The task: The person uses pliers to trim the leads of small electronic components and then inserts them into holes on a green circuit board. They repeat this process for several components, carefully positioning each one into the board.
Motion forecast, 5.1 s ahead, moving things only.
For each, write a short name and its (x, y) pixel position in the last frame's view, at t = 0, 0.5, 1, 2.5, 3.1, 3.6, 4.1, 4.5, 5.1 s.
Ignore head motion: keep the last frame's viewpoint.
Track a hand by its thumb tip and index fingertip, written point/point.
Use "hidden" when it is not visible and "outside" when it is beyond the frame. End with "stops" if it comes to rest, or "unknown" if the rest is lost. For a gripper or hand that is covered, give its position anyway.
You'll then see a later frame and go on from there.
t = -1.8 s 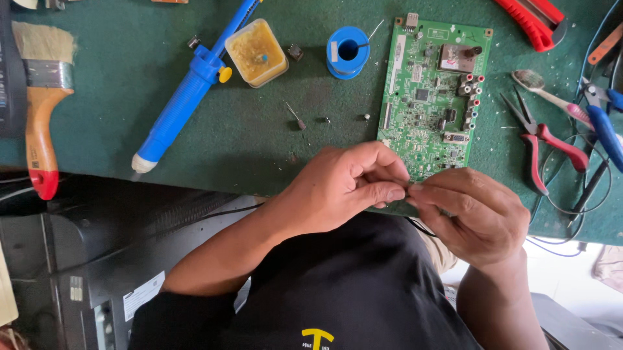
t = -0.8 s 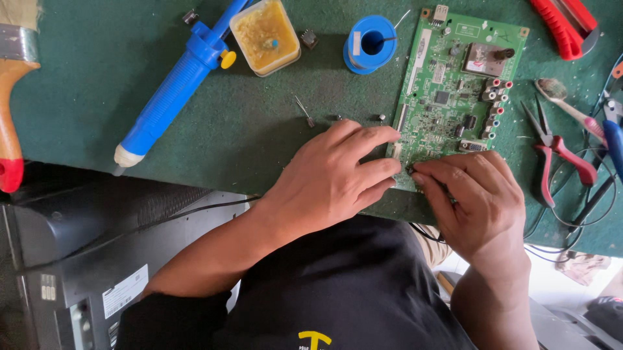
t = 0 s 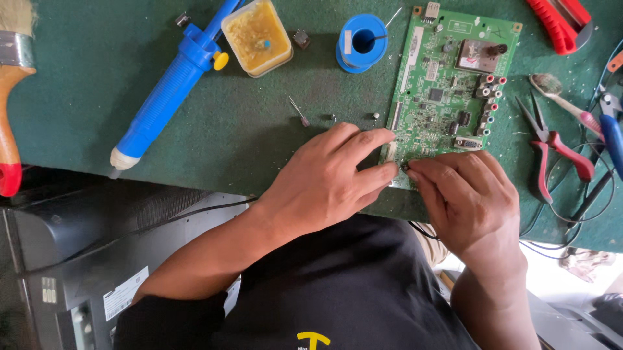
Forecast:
green circuit board with tuner and RCA jacks: (446, 100) (446, 100) (446, 100) (450, 107) (486, 105) (506, 102) (470, 115) (460, 117) (460, 117)
small black electronic component: (405, 166) (405, 166) (407, 168) (416, 171) (473, 153) (489, 147) (446, 175) (448, 182) (458, 214)
left hand: (382, 171)/(380, 171) (381, 175)/(390, 168) (384, 174)/(389, 169) (409, 166)/(405, 166) (464, 149)/(454, 152) (483, 142)/(470, 140) (439, 174)/(439, 171) (442, 181)/(437, 180) (444, 206)/(446, 203)
right hand: (414, 169)/(415, 165) (414, 168)/(416, 166) (419, 171)/(421, 171) (431, 193)/(469, 174) (502, 194)/(572, 166) (514, 179)/(594, 156) (461, 205)/(516, 189) (443, 213)/(488, 187) (484, 224)/(476, 213)

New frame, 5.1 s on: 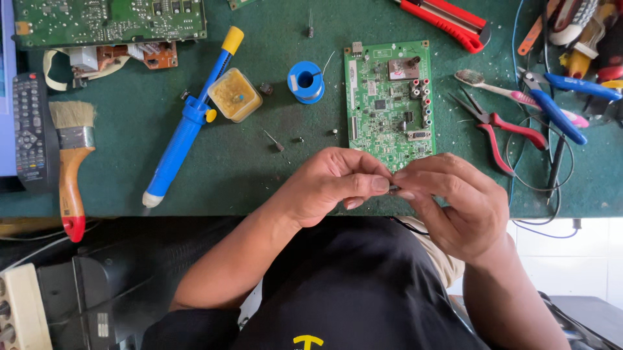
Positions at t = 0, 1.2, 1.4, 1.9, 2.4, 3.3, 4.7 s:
red-handled needle-nose pliers: (489, 122) (489, 122) (489, 122) (496, 123) (616, 129) (445, 222) (452, 231)
small black electronic component: (393, 188) (430, 194) (423, 188) (397, 172) (405, 163) (432, 180) (437, 193)
left hand: (382, 184)/(390, 183) (423, 201)/(429, 188) (411, 194)/(420, 183) (389, 180)/(393, 167) (395, 176)/(402, 162) (426, 191)/(428, 177) (430, 202)/(428, 193)
right hand: (409, 188)/(402, 182) (437, 201)/(440, 195) (422, 203)/(430, 183) (507, 150)/(509, 140) (603, 145)/(579, 154) (470, 227)/(459, 257) (471, 238)/(464, 266)

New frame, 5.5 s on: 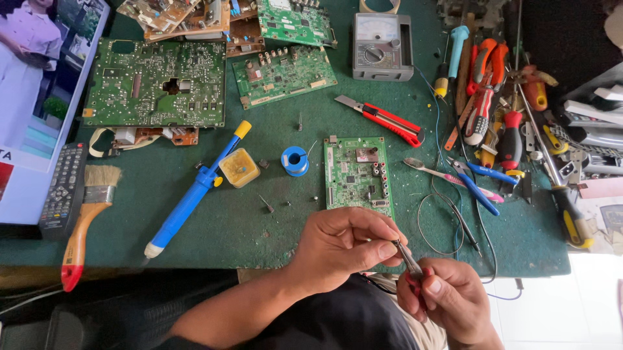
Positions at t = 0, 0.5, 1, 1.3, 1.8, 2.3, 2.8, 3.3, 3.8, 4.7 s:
red-handled needle-nose pliers: (416, 272) (418, 267) (410, 268) (408, 264) (402, 258) (398, 256) (401, 256) (401, 256) (398, 254) (429, 249)
small black electronic component: (395, 243) (395, 238) (390, 231) (390, 228) (385, 227) (384, 229) (386, 230) (387, 230) (384, 225) (401, 260)
left hand: (392, 251)/(388, 241) (391, 247)/(389, 235) (386, 239)/(383, 233) (387, 237)/(382, 227) (384, 237)/(380, 235) (380, 241)/(378, 235) (382, 242)/(381, 238) (384, 242)/(384, 238) (381, 236)/(380, 231) (389, 264)/(397, 255)
right hand: (428, 280)/(436, 304) (422, 274)/(419, 292) (422, 275)/(417, 301) (418, 271)/(412, 302) (414, 269)/(405, 295) (409, 267)/(398, 293) (409, 267)/(404, 296) (411, 265)/(405, 296) (409, 261)/(403, 297) (406, 266)/(408, 259)

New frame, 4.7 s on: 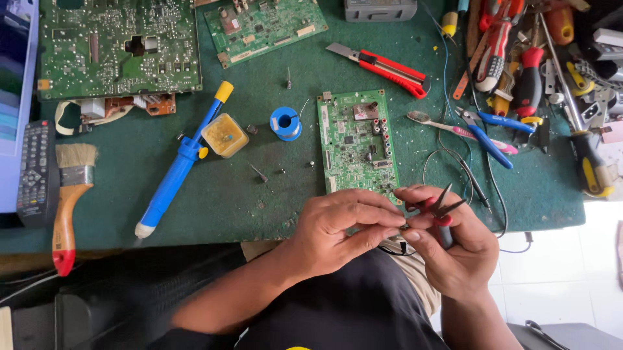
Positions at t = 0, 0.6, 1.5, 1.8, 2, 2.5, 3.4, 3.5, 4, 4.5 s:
red-handled needle-nose pliers: (435, 213) (435, 175) (434, 163) stops
small black electronic component: (404, 227) (361, 208) (351, 223) (344, 189) (342, 190) (340, 190) (339, 189) (339, 189) (343, 191) (356, 206)
left hand: (391, 232)/(400, 222) (356, 214)/(364, 199) (334, 221)/(340, 208) (328, 203)/(323, 199) (324, 200)/(320, 201) (321, 199)/(316, 204) (321, 197)/(320, 201) (321, 198)/(320, 202) (328, 199)/(321, 192) (346, 209)/(341, 196)
right hand: (410, 232)/(411, 225) (438, 185)/(438, 187) (361, 228)/(368, 227) (350, 188)/(350, 188) (348, 188)/(348, 187) (346, 188)/(347, 189) (344, 187)/(346, 190) (344, 187)/(347, 190) (349, 188)/(349, 189) (366, 209)/(372, 205)

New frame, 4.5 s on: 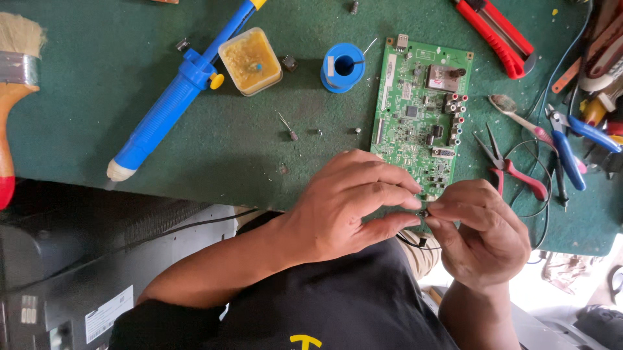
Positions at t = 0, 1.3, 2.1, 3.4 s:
small black electronic component: (424, 213) (410, 190) (387, 176) (386, 176)
left hand: (417, 218)/(417, 202) (388, 194)/(381, 178) (370, 190)/(363, 180) (367, 180)/(362, 186)
right hand: (429, 216)/(438, 212) (418, 188)/(420, 188) (398, 176)/(395, 177) (394, 176)/(396, 176)

